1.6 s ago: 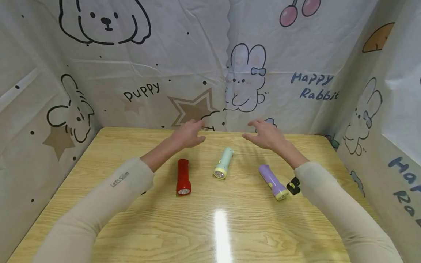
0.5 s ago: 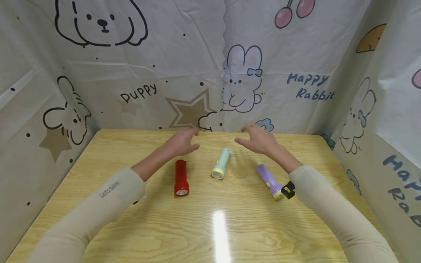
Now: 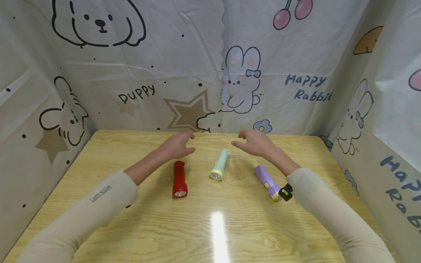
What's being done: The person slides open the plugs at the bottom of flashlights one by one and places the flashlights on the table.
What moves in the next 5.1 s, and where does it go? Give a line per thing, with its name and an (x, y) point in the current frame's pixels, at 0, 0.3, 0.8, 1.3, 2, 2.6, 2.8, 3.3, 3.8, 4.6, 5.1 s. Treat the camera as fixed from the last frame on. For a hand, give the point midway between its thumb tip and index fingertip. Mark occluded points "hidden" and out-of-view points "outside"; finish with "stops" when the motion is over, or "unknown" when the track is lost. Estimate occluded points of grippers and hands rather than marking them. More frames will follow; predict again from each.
left hand: (191, 143) (189, 144) (185, 146) (181, 151) (176, 153) (176, 154) (174, 155) (176, 155) (176, 157) stops
right hand: (231, 139) (229, 140) (225, 141) (220, 143) (214, 146) (209, 148) (206, 149) (199, 154) (194, 157) (188, 161) (184, 165)

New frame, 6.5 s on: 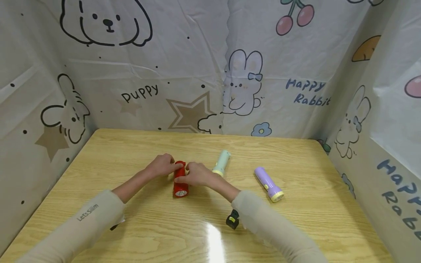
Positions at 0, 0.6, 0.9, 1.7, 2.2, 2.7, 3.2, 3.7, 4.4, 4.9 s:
red flashlight: (180, 179) (180, 179) (180, 179) (180, 179) (182, 176) (183, 173) (184, 171) (186, 168) (188, 164) (190, 164)
left hand: (173, 166) (175, 169) (175, 167) (175, 167) (178, 165) (180, 161) (182, 158) (183, 155) (183, 151) (184, 150)
right hand: (178, 175) (177, 178) (175, 177) (175, 177) (176, 174) (178, 171) (181, 168) (183, 166) (184, 161) (186, 159)

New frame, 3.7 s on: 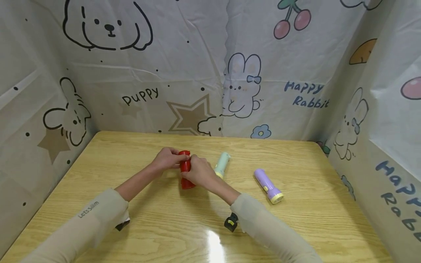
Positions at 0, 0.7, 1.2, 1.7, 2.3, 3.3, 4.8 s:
red flashlight: (186, 169) (187, 166) (190, 165) (190, 164) (191, 164) (193, 162) (194, 158)
left hand: (182, 157) (182, 153) (183, 152) (184, 151) (186, 150) (187, 144) (185, 142)
right hand: (183, 168) (184, 162) (186, 160) (186, 159) (187, 158) (189, 156) (190, 153)

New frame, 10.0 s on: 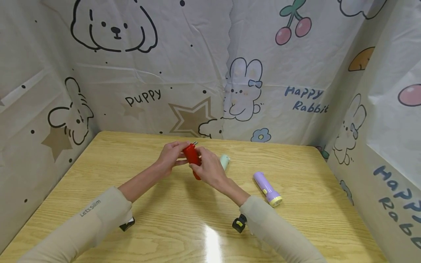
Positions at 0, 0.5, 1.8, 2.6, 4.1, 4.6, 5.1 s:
red flashlight: (194, 161) (195, 162) (194, 165) (193, 169) (191, 175) stops
left hand: (187, 145) (188, 145) (188, 151) (188, 156) (188, 162) stops
right hand: (188, 157) (189, 156) (189, 160) (187, 164) (187, 171) (186, 174) (186, 175)

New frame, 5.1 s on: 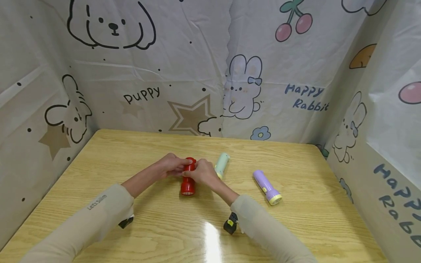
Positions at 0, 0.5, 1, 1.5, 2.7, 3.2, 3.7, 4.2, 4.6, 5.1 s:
right hand: (185, 173) (185, 174) (185, 175) (185, 175) (184, 175) (185, 174) (186, 174) (186, 173) (191, 166) (202, 157)

